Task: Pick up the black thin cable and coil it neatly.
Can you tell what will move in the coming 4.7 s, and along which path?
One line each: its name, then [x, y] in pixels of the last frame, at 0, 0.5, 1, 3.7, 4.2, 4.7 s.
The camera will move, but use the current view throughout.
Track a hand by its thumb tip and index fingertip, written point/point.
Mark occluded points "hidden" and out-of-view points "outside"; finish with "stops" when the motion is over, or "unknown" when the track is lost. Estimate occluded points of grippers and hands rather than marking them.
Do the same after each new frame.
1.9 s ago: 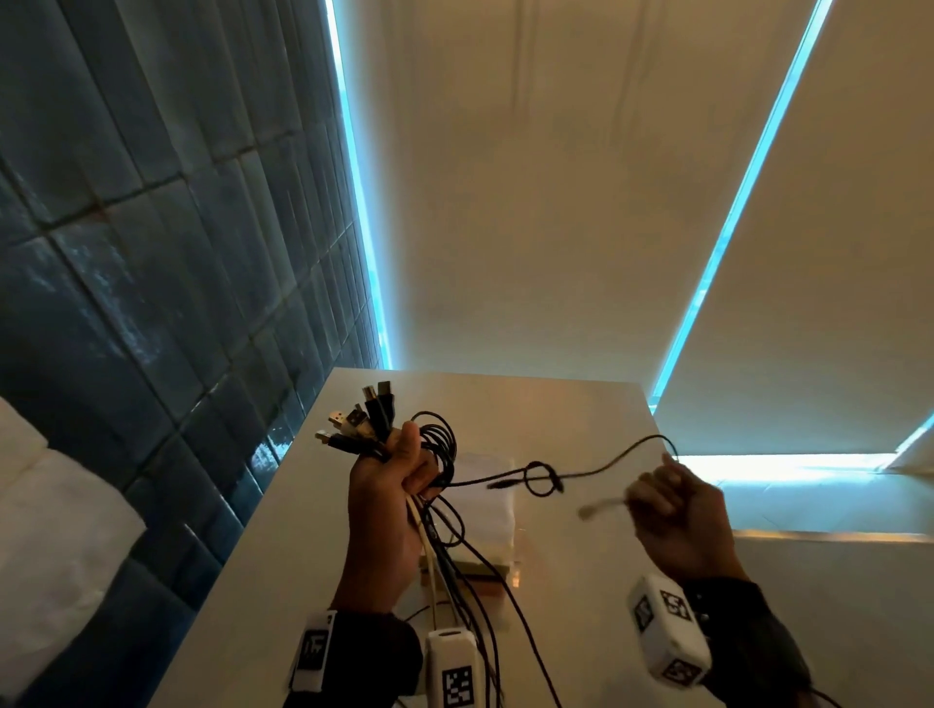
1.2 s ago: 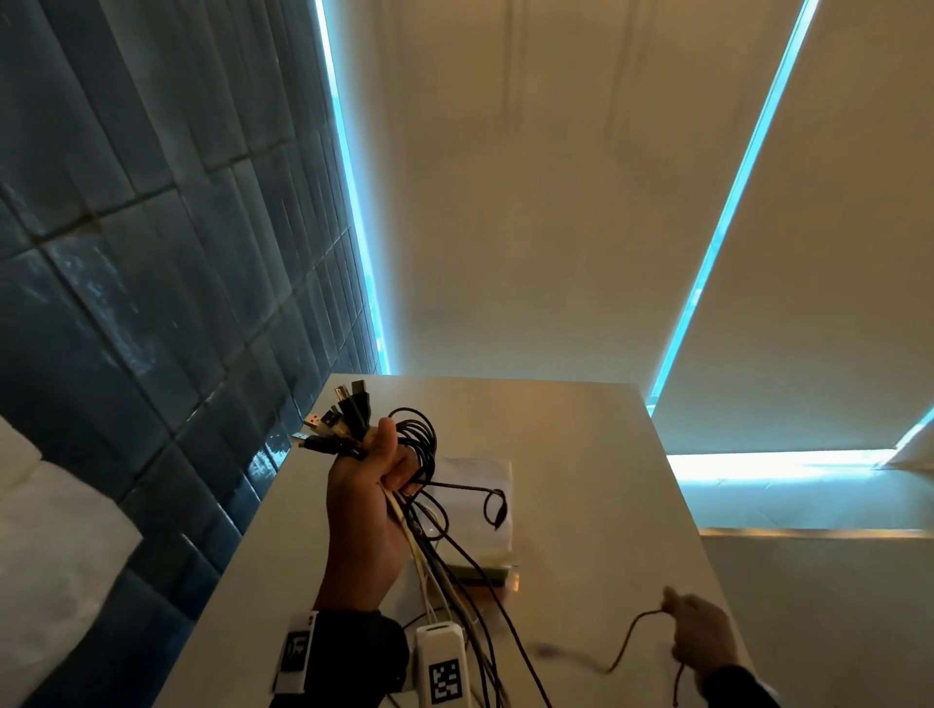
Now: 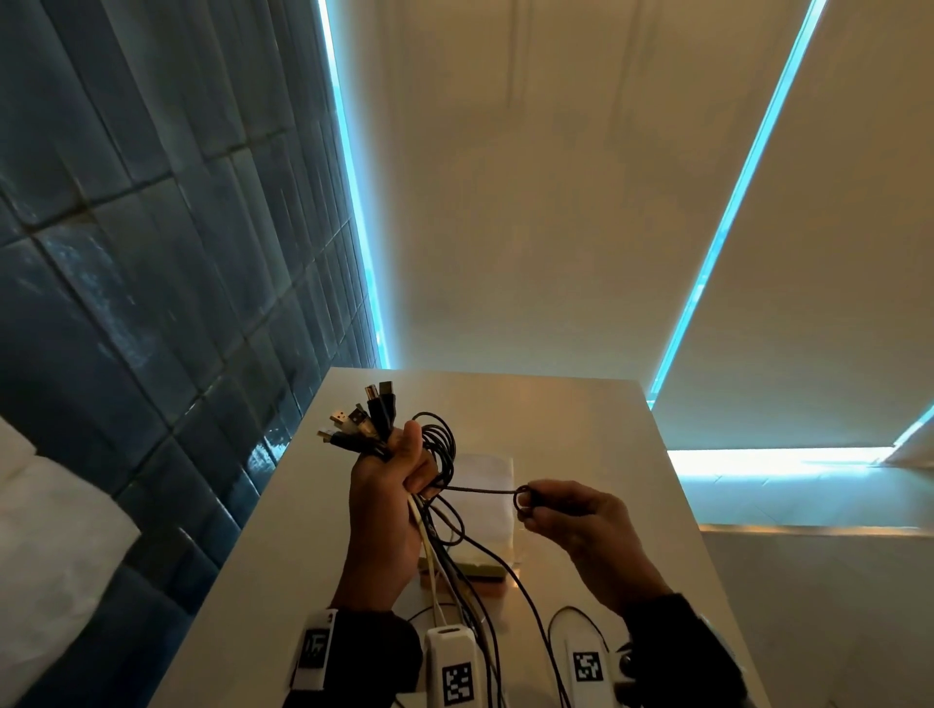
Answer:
right hand: [538, 515]/[529, 488] [550, 506]/[532, 480] [555, 538]/[546, 529] unknown

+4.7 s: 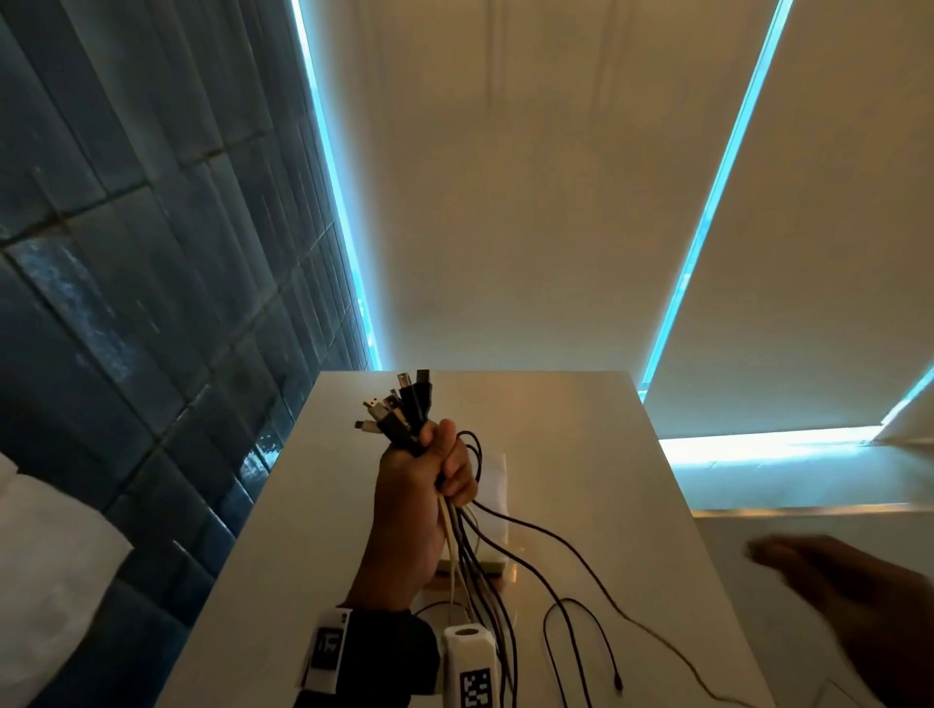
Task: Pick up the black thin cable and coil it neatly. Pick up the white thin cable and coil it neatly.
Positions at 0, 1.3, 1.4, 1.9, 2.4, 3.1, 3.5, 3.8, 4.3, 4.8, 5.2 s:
bundle of black and white cables: hidden [480, 457] [490, 459] hidden hidden hidden hidden [397, 460] [472, 457] [464, 454] [427, 455]
thin black cable: [563, 600] [563, 600] [563, 600] [563, 600] [563, 600] [563, 600] [616, 620] [648, 632] [559, 618] [569, 597] [484, 502]

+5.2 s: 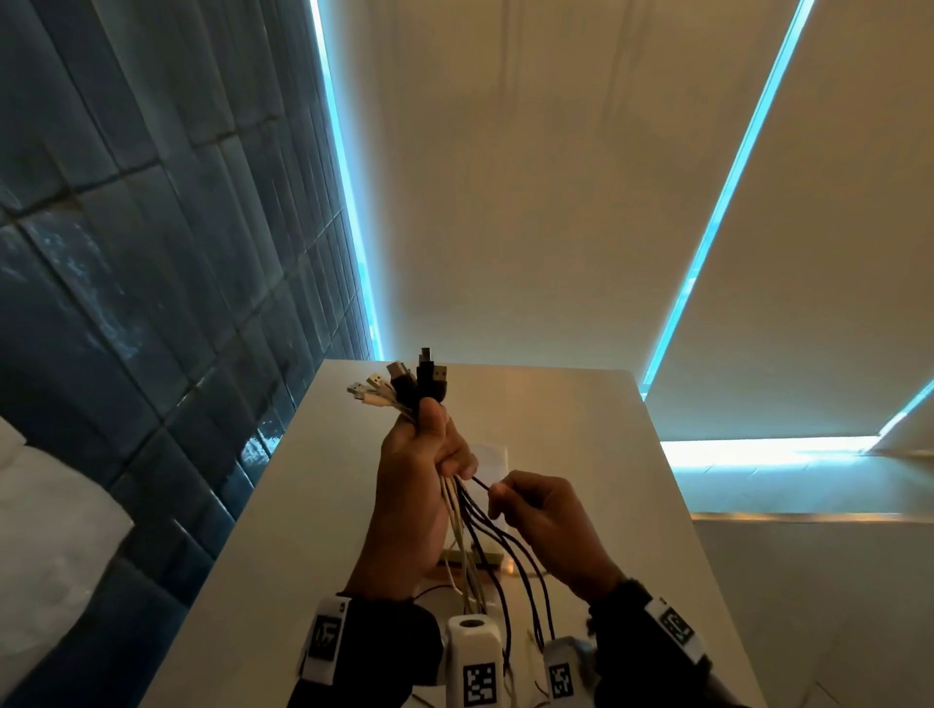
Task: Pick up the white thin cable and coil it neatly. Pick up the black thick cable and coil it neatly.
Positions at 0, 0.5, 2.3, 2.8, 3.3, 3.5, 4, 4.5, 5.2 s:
bundle of black and white cables: [435, 441] [415, 439] hidden hidden hidden [501, 500] [487, 484] [489, 466] [467, 464]
thin black cable: hidden hidden hidden hidden hidden [520, 565] [515, 556] [511, 531] [506, 494]
left hand: [437, 397]/[447, 435] [414, 391]/[416, 438] unknown
right hand: [491, 485]/[490, 514] [522, 512]/[520, 540] unknown

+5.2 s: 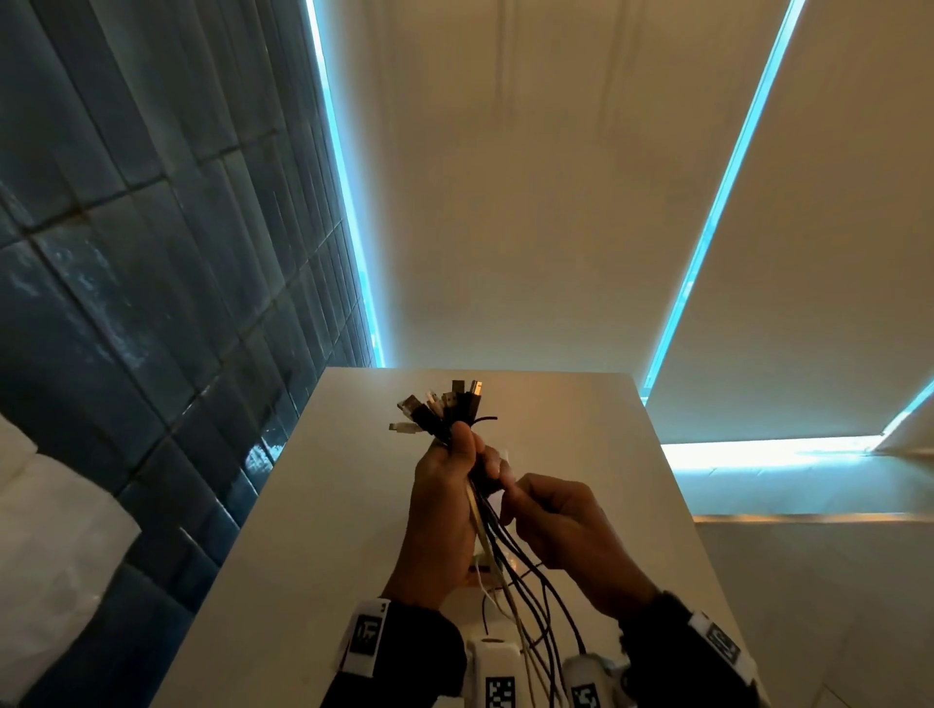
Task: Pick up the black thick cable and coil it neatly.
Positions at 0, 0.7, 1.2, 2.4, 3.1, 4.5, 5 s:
bundle of black and white cables: [466, 464] [415, 461] [414, 448] [522, 414] [444, 424] [550, 584] [507, 531]
thin black cable: [504, 493] [590, 520] [601, 575] hidden hidden hidden hidden
left hand: [463, 422]/[482, 454] [419, 414]/[423, 451] [416, 400]/[422, 431] [548, 363]/[515, 407] [443, 369]/[441, 393] [588, 605]/[606, 608] [537, 522]/[524, 552]
right hand: [511, 489]/[504, 520] [631, 530]/[641, 561] [761, 630]/[776, 668] [652, 619]/[633, 506] [541, 569]/[541, 623] [567, 486]/[562, 498] [622, 514]/[613, 540]

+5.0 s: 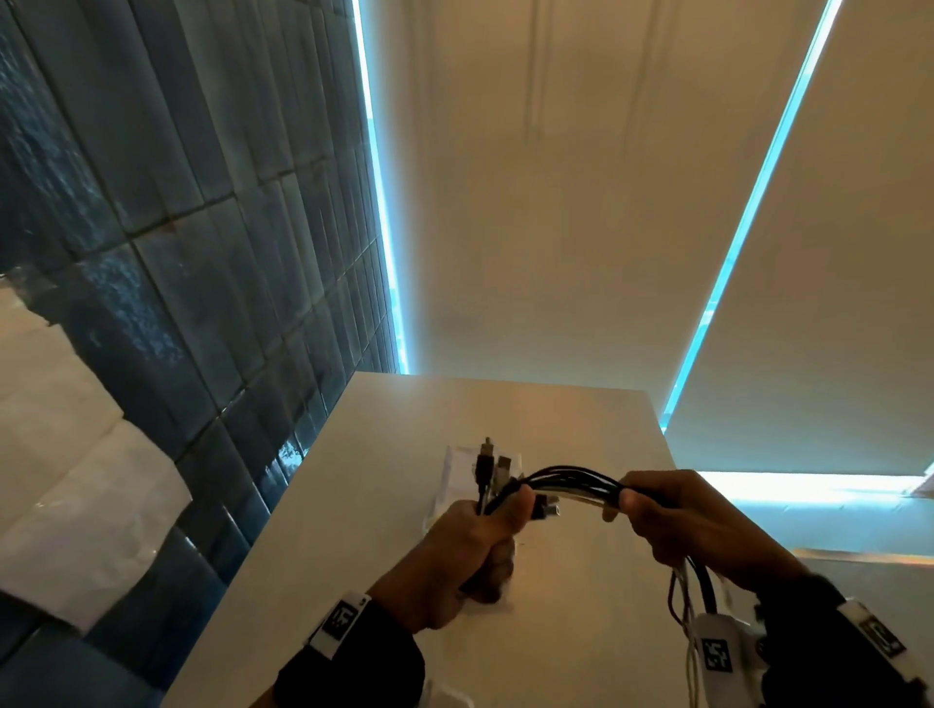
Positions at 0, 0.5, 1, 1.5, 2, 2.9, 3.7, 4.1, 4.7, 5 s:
bundle of black and white cables: [511, 499] [521, 487] [498, 491] [488, 443] [462, 443] [480, 484] [512, 508] [523, 508] [482, 488] [508, 491]
left hand: [536, 488]/[526, 521] [553, 469]/[540, 516] [513, 445]/[527, 486] [511, 393]/[490, 444] [484, 391]/[469, 417] [522, 455]/[499, 471] [553, 542]/[560, 522] [577, 510]/[560, 533] [528, 481]/[500, 497] [538, 468]/[524, 516]
right hand: [611, 487]/[606, 516] [581, 480]/[574, 442] [517, 542]/[531, 532] [603, 507]/[554, 498] [528, 521]/[514, 579] [592, 444]/[594, 498] [537, 434]/[541, 482] [543, 441]/[555, 498] [614, 466]/[605, 504] [560, 461]/[545, 454]

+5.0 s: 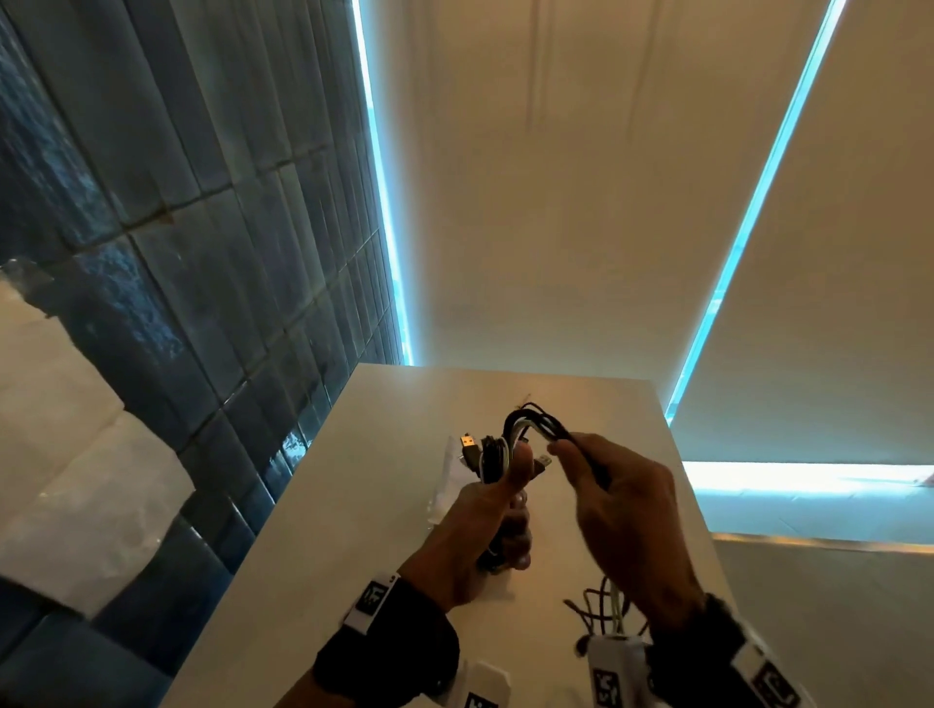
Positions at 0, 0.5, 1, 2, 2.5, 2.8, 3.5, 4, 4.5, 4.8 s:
bundle of black and white cables: [504, 479] [483, 465] [446, 419] [444, 455] [421, 450] [424, 451] [492, 499] [482, 501] stops
left hand: [533, 456]/[521, 505] [523, 436]/[522, 468] [484, 395]/[450, 418] [470, 411]/[471, 432] [436, 404]/[436, 422] [432, 396]/[431, 423] [540, 497]/[544, 474] [525, 499]/[531, 494] [544, 513]/[532, 490] [525, 495]/[528, 488]
right hand: [556, 449]/[541, 442] [506, 525]/[484, 490] [549, 587]/[536, 603] [500, 531]/[519, 583] [551, 513]/[563, 567] [503, 584]/[532, 622] [531, 451]/[530, 474] [569, 488]/[531, 480] [506, 444]/[505, 448] [509, 435]/[520, 439]

